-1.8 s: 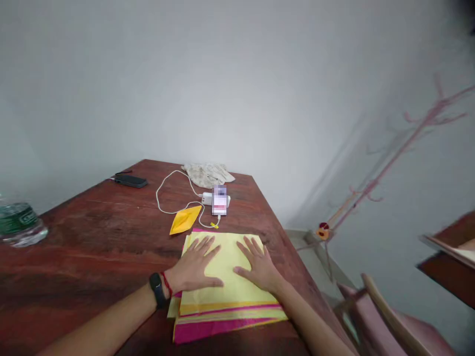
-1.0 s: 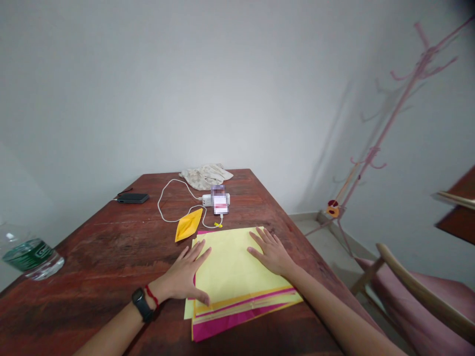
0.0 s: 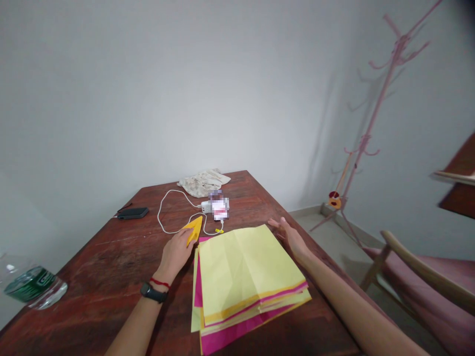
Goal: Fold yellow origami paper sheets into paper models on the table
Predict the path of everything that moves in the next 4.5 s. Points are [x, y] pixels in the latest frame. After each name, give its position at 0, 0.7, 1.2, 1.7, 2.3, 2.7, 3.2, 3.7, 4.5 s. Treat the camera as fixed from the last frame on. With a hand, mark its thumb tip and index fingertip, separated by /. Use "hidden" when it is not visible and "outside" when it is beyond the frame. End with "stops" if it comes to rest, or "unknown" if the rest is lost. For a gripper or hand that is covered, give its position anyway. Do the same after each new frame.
bright yellow origami paper: [194, 228] [187, 229] [199, 226] [231, 250] [233, 264] [232, 268] [232, 270] [229, 273] [223, 262]
left hand: [192, 240]/[195, 232] [186, 245]/[186, 235] [194, 242]/[198, 243] [220, 259]/[222, 264] [228, 270]/[228, 260] [220, 262]/[225, 266] [223, 264]/[229, 260] [222, 261]/[225, 255] [231, 267]/[221, 265]
right hand: [281, 218]/[267, 223] [286, 218]/[276, 224] [282, 217]/[276, 220] [245, 240]/[239, 237] [239, 243]/[236, 247] [238, 250]/[236, 248] [237, 255]/[234, 245] [236, 258]/[233, 246] [234, 272]/[231, 241]

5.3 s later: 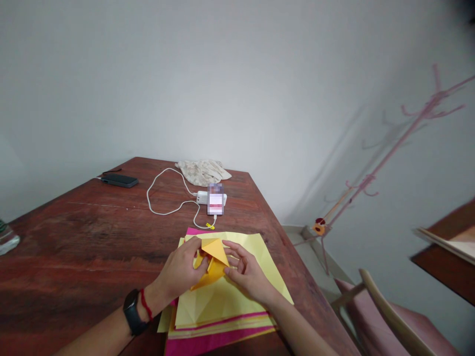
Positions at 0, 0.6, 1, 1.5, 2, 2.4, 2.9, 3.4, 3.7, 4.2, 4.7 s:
right hand: [224, 272]/[221, 244] [223, 269]/[221, 243] [229, 270]/[231, 234] [224, 270]/[226, 247] [226, 266]/[227, 247] [233, 256]/[232, 241] [230, 255]/[225, 247] [233, 252]/[226, 243] [232, 252]/[230, 240] [237, 256]/[233, 264] [226, 260]/[226, 255]

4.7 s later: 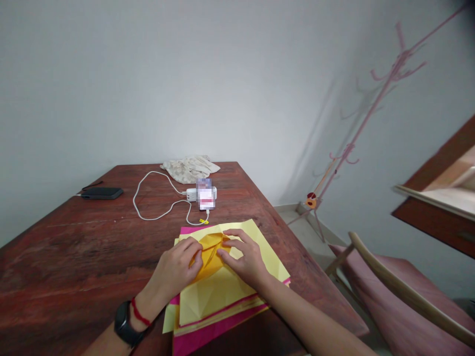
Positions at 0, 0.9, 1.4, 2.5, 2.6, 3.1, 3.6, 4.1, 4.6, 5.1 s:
bright yellow origami paper: [210, 253] [211, 256] [210, 256] [211, 250] [212, 250] [213, 246] [215, 241] [211, 230] [211, 230] [207, 241]
left hand: [198, 251]/[201, 256] [206, 257]/[203, 251] [203, 253]/[200, 249] [197, 249]/[199, 248] [197, 248]/[199, 247] [194, 247]/[199, 248] [192, 241]/[197, 243] [184, 231]/[185, 236] [183, 230]/[184, 234] [186, 237]/[191, 237]
right hand: [220, 252]/[220, 247] [228, 249]/[224, 254] [227, 252]/[222, 258] [230, 244]/[232, 254] [231, 243]/[232, 253] [237, 237]/[236, 247] [246, 225]/[247, 234] [247, 223]/[249, 231] [244, 223]/[244, 228] [239, 238]/[242, 238]

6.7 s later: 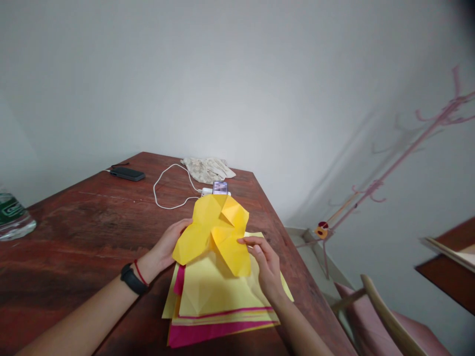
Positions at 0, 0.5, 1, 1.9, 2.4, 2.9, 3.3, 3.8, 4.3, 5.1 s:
bright yellow origami paper: [215, 233] [223, 255] [233, 248] [233, 271] [235, 272] [231, 283] stops
left hand: [197, 224]/[201, 224] [206, 232]/[209, 235] [194, 222]/[193, 227] [190, 253]/[192, 237] [248, 308]/[244, 259] unknown
right hand: [255, 245]/[245, 242] [251, 237]/[245, 233] [266, 230]/[262, 227] [261, 252]/[258, 238] [263, 250]/[261, 237] [223, 266]/[223, 249] [238, 257]/[239, 243] [240, 258]/[246, 241] [240, 259]/[247, 241] [218, 255]/[216, 239]

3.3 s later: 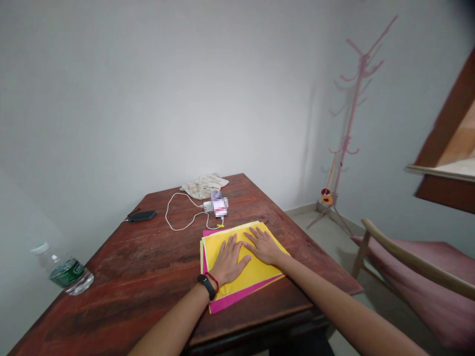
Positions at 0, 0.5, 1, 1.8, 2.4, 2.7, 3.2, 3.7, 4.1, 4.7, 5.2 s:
bright yellow origami paper: [245, 258] [245, 258] [245, 258] [245, 258] [245, 258] [245, 258] [245, 258] [245, 258] [241, 255] [238, 232] [240, 216]
left hand: [249, 259]/[243, 243] [227, 254]/[218, 241] [221, 254]/[213, 240] [245, 243]/[240, 230] [242, 249]/[236, 239] [239, 248]/[237, 241] [231, 240]/[233, 235] [238, 250]/[234, 227] [228, 236]/[229, 223] [224, 215]/[220, 217] [223, 210]/[223, 211]
right hand: [246, 244]/[246, 234] [249, 244]/[251, 230] [249, 245]/[251, 231] [229, 247]/[226, 237] [255, 239]/[254, 230] [255, 238]/[254, 231] [279, 219]/[277, 222] [276, 219]/[277, 221] [277, 219]/[276, 220] [276, 219]/[276, 220] [275, 213]/[270, 216]

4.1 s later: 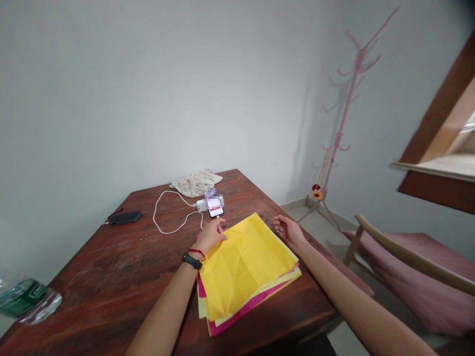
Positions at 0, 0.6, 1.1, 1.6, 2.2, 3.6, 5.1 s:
bright yellow origami paper: [242, 262] [240, 236] [244, 219] [248, 224] [247, 232] [261, 249] [237, 238]
left hand: [226, 238]/[226, 224] [222, 217]/[217, 219] [221, 211]/[220, 212] [224, 213]/[223, 219] [236, 213]/[233, 217] [251, 254]/[254, 242] [227, 246]/[232, 236]
right hand: [277, 218]/[276, 219] [276, 218]/[276, 219] [277, 212]/[271, 216] [271, 221]/[273, 211] [269, 223]/[271, 222] [272, 221]/[264, 218] [256, 223]/[253, 222]

